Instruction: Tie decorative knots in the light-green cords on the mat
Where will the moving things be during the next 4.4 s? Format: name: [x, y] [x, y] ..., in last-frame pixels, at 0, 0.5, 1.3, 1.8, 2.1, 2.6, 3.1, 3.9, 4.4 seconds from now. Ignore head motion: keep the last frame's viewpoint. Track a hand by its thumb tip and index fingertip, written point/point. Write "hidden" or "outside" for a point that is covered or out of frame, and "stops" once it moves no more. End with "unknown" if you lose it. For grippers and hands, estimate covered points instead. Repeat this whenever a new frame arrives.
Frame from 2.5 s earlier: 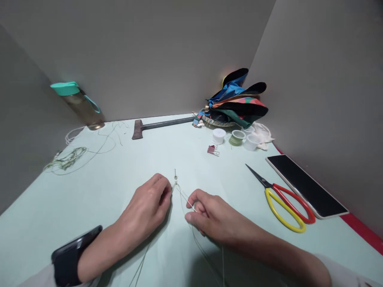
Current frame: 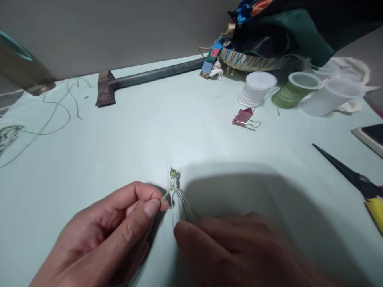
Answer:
knotted light-green and white cords: [173, 187] [171, 184] [171, 189] [170, 195] [170, 191] [166, 196] [172, 180] [167, 193] [170, 199]
right hand: [179, 268]/[185, 274] [173, 257]/[175, 254] [186, 232]/[163, 209] [172, 209]/[178, 193] [175, 201]/[178, 195] [183, 195]/[176, 202] [167, 197]/[173, 204] [168, 193]/[164, 204] [184, 217]/[186, 236]

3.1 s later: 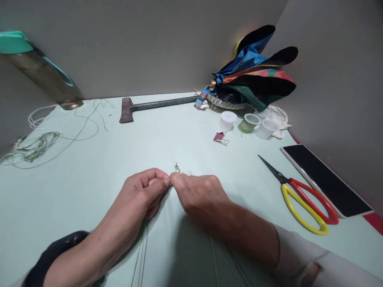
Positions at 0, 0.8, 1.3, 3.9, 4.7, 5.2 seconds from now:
knotted light-green and white cords: [177, 171] [174, 178] [176, 180] [178, 175] stops
right hand: [173, 182]/[175, 189] [173, 180]/[171, 186] [183, 193]/[185, 200] [196, 185]/[200, 186] [197, 194]/[196, 199] [182, 206]/[169, 214]

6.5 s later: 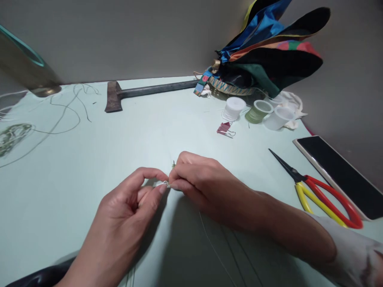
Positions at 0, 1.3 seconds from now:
knotted light-green and white cords: [168, 184] [175, 172]
left hand: [170, 180]/[165, 184] [172, 188]/[165, 202]
right hand: [176, 179]/[175, 193] [175, 192]/[170, 203]

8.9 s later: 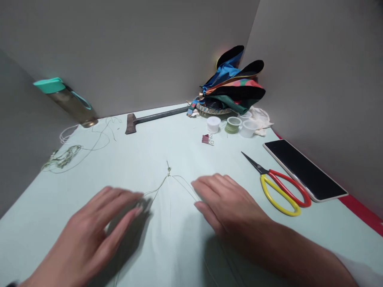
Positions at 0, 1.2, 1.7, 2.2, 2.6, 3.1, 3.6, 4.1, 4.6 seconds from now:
knotted light-green and white cords: [168, 175] [169, 171] [171, 168] [171, 168] [171, 169] [171, 166] [170, 167] [171, 165] [174, 165]
left hand: [147, 198]/[151, 191] [165, 174]/[164, 178] [173, 168]/[171, 172] [175, 167]/[171, 184] [175, 171]/[171, 183] [176, 171]/[170, 181] [174, 169]/[168, 184] [166, 184]/[172, 178] [186, 185]/[179, 181]

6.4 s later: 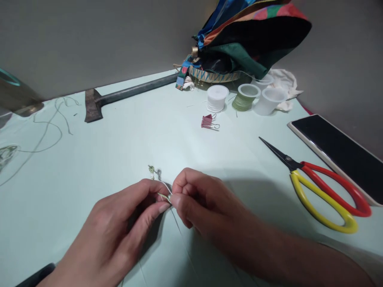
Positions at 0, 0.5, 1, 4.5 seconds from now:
left hand: [164, 202]/[168, 207] [154, 203]/[166, 199] [159, 193]/[166, 199] unknown
right hand: [177, 201]/[183, 211] [174, 203]/[183, 215] [177, 207]/[186, 221] [195, 209]/[181, 202]

